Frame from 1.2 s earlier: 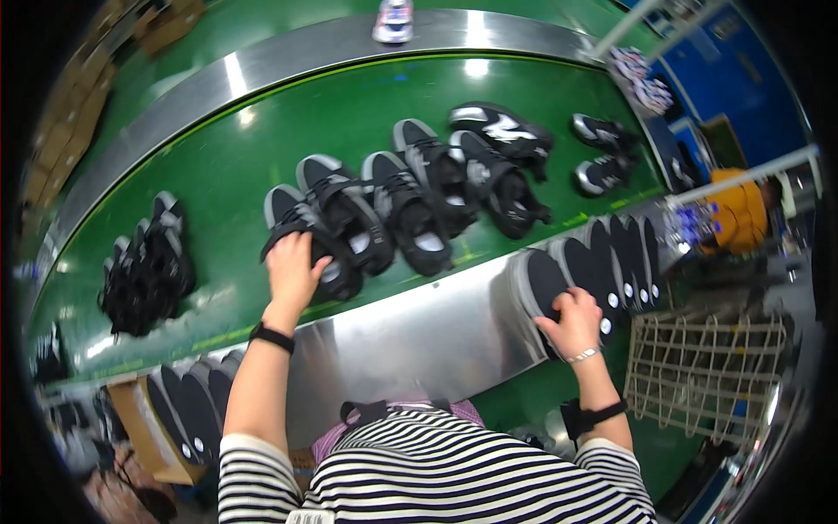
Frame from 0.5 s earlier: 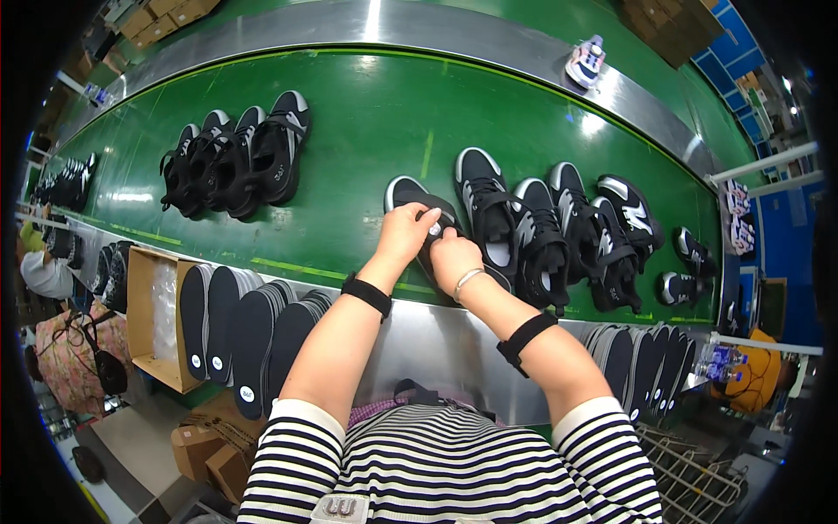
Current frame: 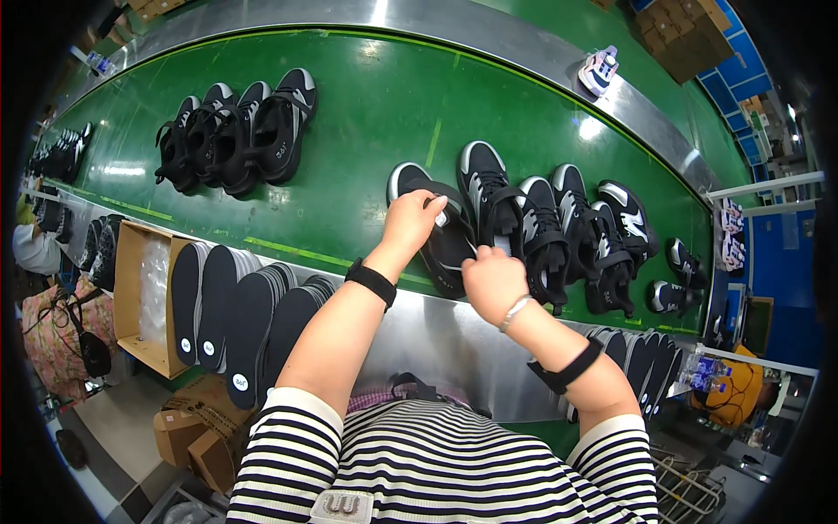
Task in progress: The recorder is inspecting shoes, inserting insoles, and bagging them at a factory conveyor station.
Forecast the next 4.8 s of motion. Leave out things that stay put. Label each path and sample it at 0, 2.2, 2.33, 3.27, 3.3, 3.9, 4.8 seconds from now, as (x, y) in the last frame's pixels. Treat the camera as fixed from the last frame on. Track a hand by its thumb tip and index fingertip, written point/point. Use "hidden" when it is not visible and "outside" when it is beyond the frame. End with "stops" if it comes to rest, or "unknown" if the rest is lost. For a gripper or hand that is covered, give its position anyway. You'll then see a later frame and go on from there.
black and grey sneaker: (432, 229) (374, 182) stops
black and grey sneaker: (491, 206) (491, 206) (491, 206) (484, 220) (487, 223) (488, 232) (463, 238)
black and grey sneaker: (628, 220) (628, 220) (621, 217) (626, 252) (629, 256) (624, 251) (624, 251)
black insole: hidden hidden hidden hidden hidden (631, 367) (496, 292)
left hand: (444, 200)/(433, 203) (244, 193)/(250, 187) (155, 230)/(137, 220) (480, 256)/(455, 217) (483, 260)/(457, 220) (469, 217)/(478, 201) (479, 218)/(476, 218)
right hand: (470, 276)/(476, 275) (646, 248)/(650, 239) (642, 263)/(657, 244) (641, 279)/(642, 280) (639, 287)/(640, 288) (615, 387)/(631, 381) (481, 264)/(485, 259)

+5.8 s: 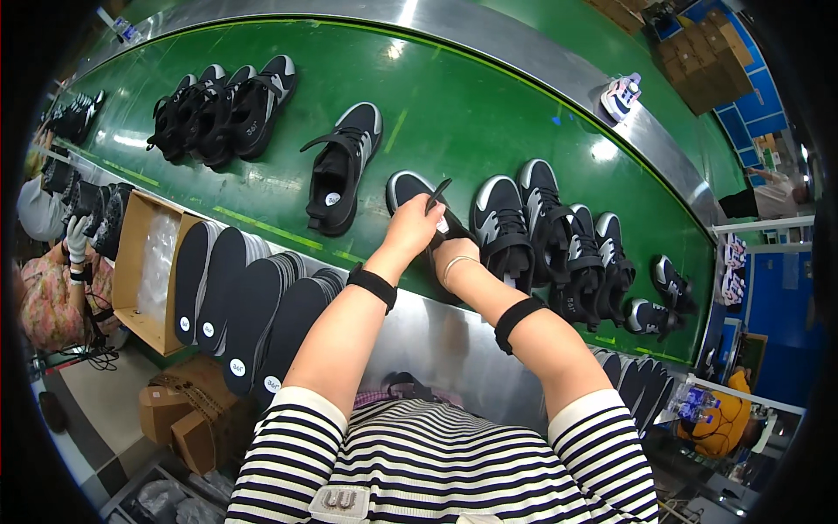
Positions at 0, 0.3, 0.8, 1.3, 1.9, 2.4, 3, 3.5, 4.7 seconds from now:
black and grey sneaker: (429, 233) (431, 234) (433, 232) (409, 185) stops
black and grey sneaker: (503, 233) (503, 233) (503, 233) (503, 233) (503, 233) (491, 243) (485, 247) stops
black insole: hidden hidden hidden hidden (610, 395) (610, 394) (513, 275) (517, 285) (501, 276)
small clear plastic film: hidden hidden (447, 229) (497, 250) hidden hidden hidden hidden hidden
left hand: (442, 206)/(436, 210) (440, 203)/(433, 207) (448, 205)/(443, 205) (493, 192)/(460, 160) (139, 222)/(122, 218) (499, 269)/(501, 233) (506, 235)/(497, 229) (505, 228)/(495, 224) (501, 229)/(488, 225)
right hand: (448, 269)/(447, 265) (453, 291)/(455, 278) (447, 228)/(440, 236) (505, 264)/(498, 267) (612, 375)/(619, 369) (594, 407)/(611, 403) (521, 302)/(521, 299) (524, 321)/(540, 304) (498, 314)/(503, 300)

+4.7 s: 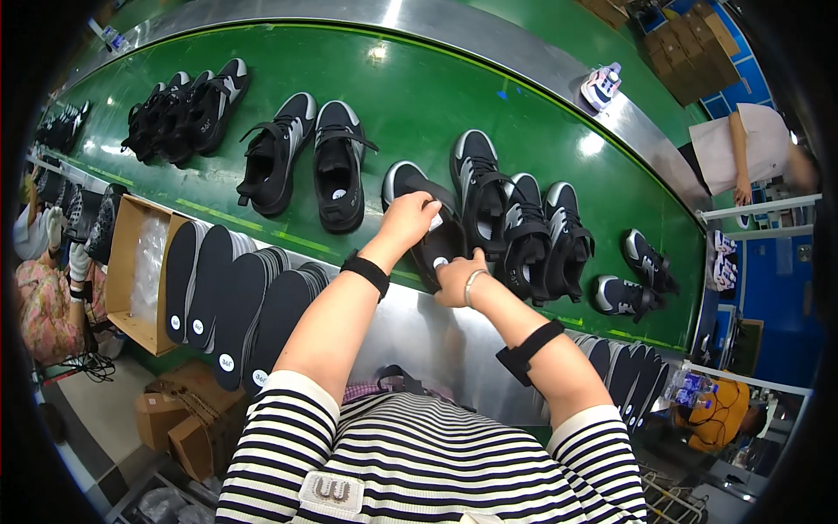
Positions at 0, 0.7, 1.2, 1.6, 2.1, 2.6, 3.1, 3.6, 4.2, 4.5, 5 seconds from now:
black and grey sneaker: (426, 225) (414, 205) (398, 185) stops
black and grey sneaker: (479, 191) (479, 191) (479, 191) (479, 191) (479, 199) (509, 243) (490, 244) (482, 249) (483, 253) stops
black and grey sneaker: (524, 236) (524, 236) (524, 236) (524, 236) (577, 256) (568, 248) stops
black and grey sneaker: (567, 240) (567, 240) (567, 240) (561, 237) (603, 262) stops
black insole: hidden hidden hidden hidden hidden (617, 380) (606, 336) (501, 272) stops
left hand: (438, 203)/(428, 202) (415, 168)/(412, 164) (411, 221)/(414, 220) (196, 170)/(171, 140) (464, 214)/(478, 156) (489, 230)/(505, 221) (501, 221)/(496, 214) (500, 233)/(491, 230) stops
right hand: (440, 292)/(447, 279) (463, 233)/(457, 238) (512, 276)/(512, 272) (532, 270)/(548, 269) (578, 285)/(581, 289) (605, 396)/(620, 390) (605, 350)/(604, 349) (502, 280)/(506, 263) (504, 277)/(501, 275) (498, 284)/(497, 280) (514, 313)/(512, 299)

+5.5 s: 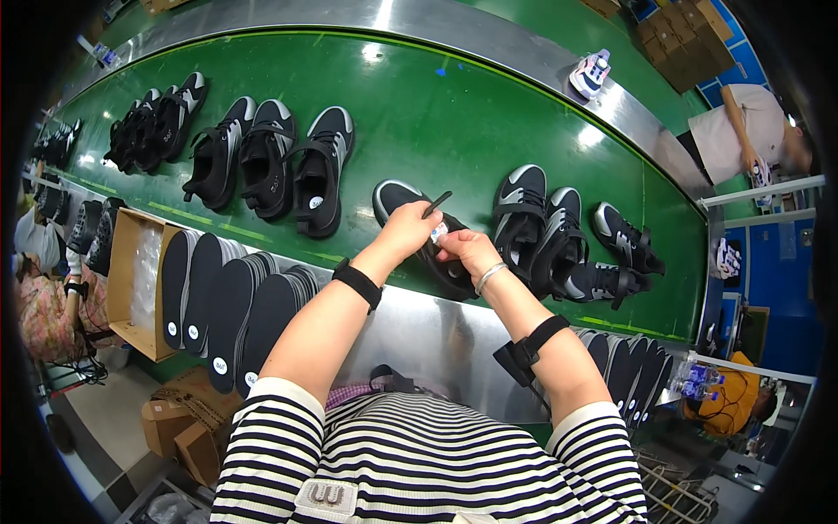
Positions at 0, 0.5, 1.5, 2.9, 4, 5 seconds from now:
black and grey sneaker: (424, 238) (400, 203) stops
black and grey sneaker: (520, 223) (520, 223) (520, 223) (491, 334) stops
black and grey sneaker: (626, 238) (626, 238) (624, 243) (628, 275) stops
black and grey sneaker: (604, 282) (604, 282) (587, 273) (647, 298) stops
black insole: hidden hidden hidden (598, 369) (492, 358) hidden
left hand: (440, 213)/(434, 218) (462, 202)/(455, 202) (491, 258)/(476, 231) (503, 387)/(496, 377) (506, 317)/(497, 314) (510, 317)/(500, 314)
right hand: (440, 238)/(439, 245) (484, 244)/(476, 251) (626, 276)/(629, 271) (581, 384)/(601, 376) (485, 373)/(498, 366) (491, 361)/(492, 350)

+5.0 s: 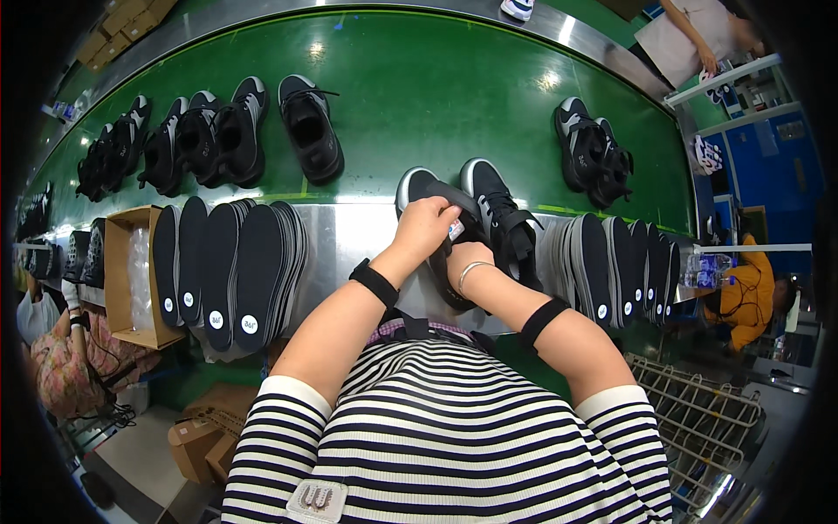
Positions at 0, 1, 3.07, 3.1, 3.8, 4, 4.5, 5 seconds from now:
black and grey sneaker: (436, 236) (444, 233) (435, 211) (434, 225) stops
black and grey sneaker: (500, 225) (500, 225) (500, 225) (500, 225) (500, 246) (497, 248) (497, 250) (498, 257)
black insole: hidden hidden (621, 264) (620, 263) (591, 311) (571, 302) (525, 307) (519, 284)
left hand: (456, 209)/(447, 212) (456, 206)/(450, 210) (472, 269)/(462, 228) (478, 271)/(468, 225) (500, 237)/(500, 226) (509, 231)/(499, 224) (511, 232)/(498, 237) (512, 235)/(496, 233)
right hand: (456, 269)/(456, 260) (469, 240)/(463, 247) (609, 283)/(630, 269) (609, 283)/(630, 267) (580, 306)/(579, 317) (553, 295)/(554, 307) (514, 288)/(518, 292) (538, 306)/(540, 302)

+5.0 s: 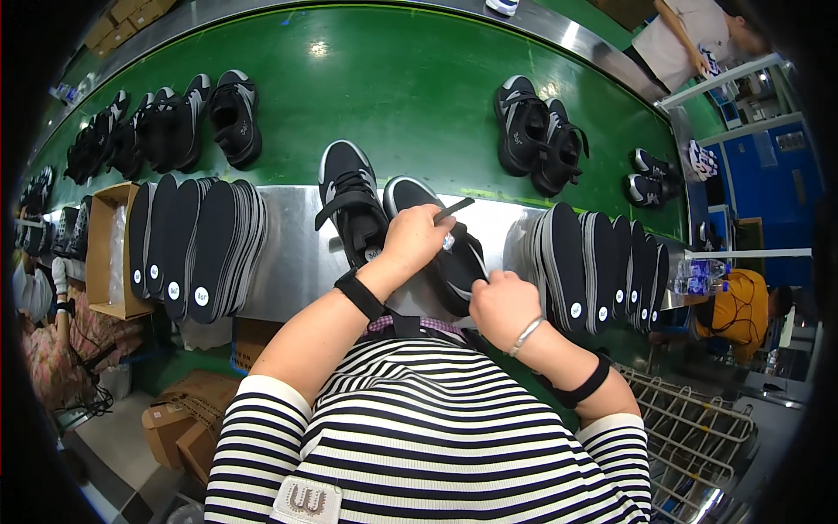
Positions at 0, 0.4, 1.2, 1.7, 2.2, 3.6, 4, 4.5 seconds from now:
black and grey sneaker: (436, 244) (434, 245) (437, 247) (366, 121) stops
left hand: (454, 221)/(439, 220) (451, 222)/(439, 222) (450, 223)/(440, 221) (456, 215)/(434, 180) (126, 208)/(121, 203) (537, 229)/(508, 224) (563, 244)/(545, 256) (560, 257)/(550, 273)
right hand: (481, 301)/(486, 297) (454, 278)/(455, 274) (449, 290)/(451, 267) (493, 248)/(484, 255) (508, 262)/(508, 249) (558, 272)/(573, 271) (563, 264)/(561, 252) (568, 267)/(572, 255)

